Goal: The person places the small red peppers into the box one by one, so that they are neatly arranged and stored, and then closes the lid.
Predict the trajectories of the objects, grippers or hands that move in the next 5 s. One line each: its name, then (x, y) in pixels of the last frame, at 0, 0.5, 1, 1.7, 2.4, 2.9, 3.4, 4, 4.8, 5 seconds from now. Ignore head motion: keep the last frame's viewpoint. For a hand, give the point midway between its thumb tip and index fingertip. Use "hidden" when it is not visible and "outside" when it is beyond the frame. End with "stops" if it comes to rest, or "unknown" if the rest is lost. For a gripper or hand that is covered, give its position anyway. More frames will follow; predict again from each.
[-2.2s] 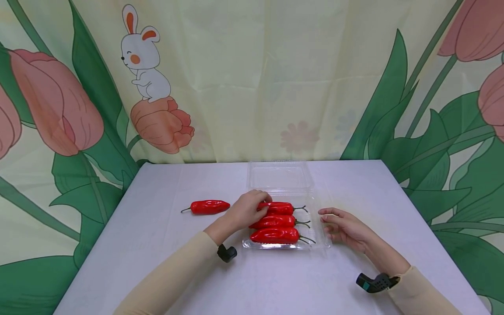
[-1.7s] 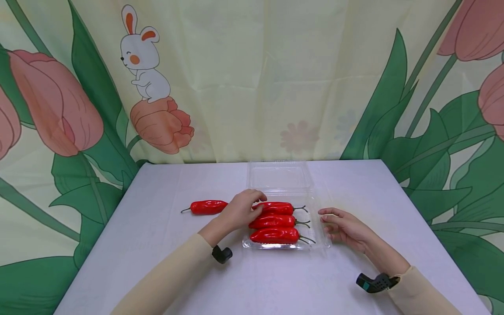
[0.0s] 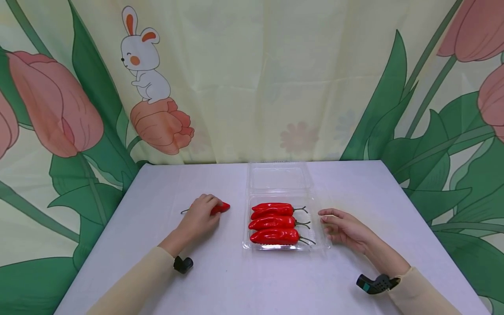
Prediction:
small red pepper: (210, 207) (210, 206) (210, 205) (213, 201) (210, 196) (211, 194) (210, 192) (216, 191) (225, 187) (231, 188)
left hand: (222, 211) (214, 209) (214, 207) (216, 203) (214, 196) (217, 194) (216, 191) (217, 190) (217, 194) (221, 195)

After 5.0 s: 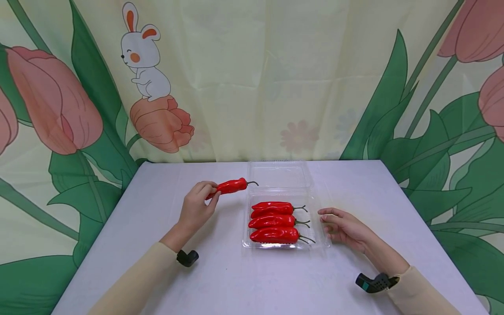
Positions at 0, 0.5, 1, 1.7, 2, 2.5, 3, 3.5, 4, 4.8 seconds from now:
small red pepper: (231, 186) (244, 191) (260, 194) (277, 197) (283, 198) (280, 198) (278, 198) (274, 194) stops
left hand: (221, 194) (234, 197) (249, 199) (265, 199) (270, 199) (267, 201) (266, 202) (258, 194) (247, 186) (252, 184)
right hand: (323, 215) (323, 215) (323, 215) (323, 215) (323, 215) (323, 215) (323, 216) (324, 211) (324, 193) (314, 183)

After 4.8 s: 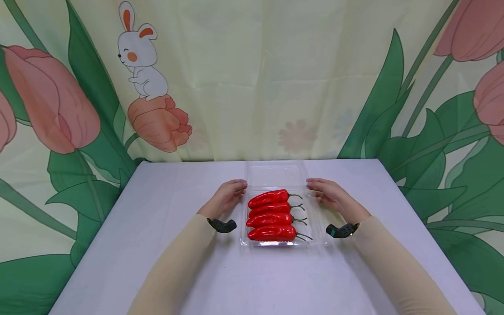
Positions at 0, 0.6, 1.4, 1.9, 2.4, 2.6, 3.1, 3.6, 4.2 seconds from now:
clear plastic box with hinged lid: (278, 207) (277, 200) (278, 199) (279, 205) (280, 208) (279, 208) (280, 208) (280, 209) (276, 195)
left hand: (249, 183) (247, 179) (246, 179) (244, 184) (245, 185) (245, 189) (244, 216) (244, 234) (245, 217)
right hand: (311, 182) (311, 180) (312, 179) (315, 185) (315, 188) (315, 191) (317, 209) (323, 239) (318, 218)

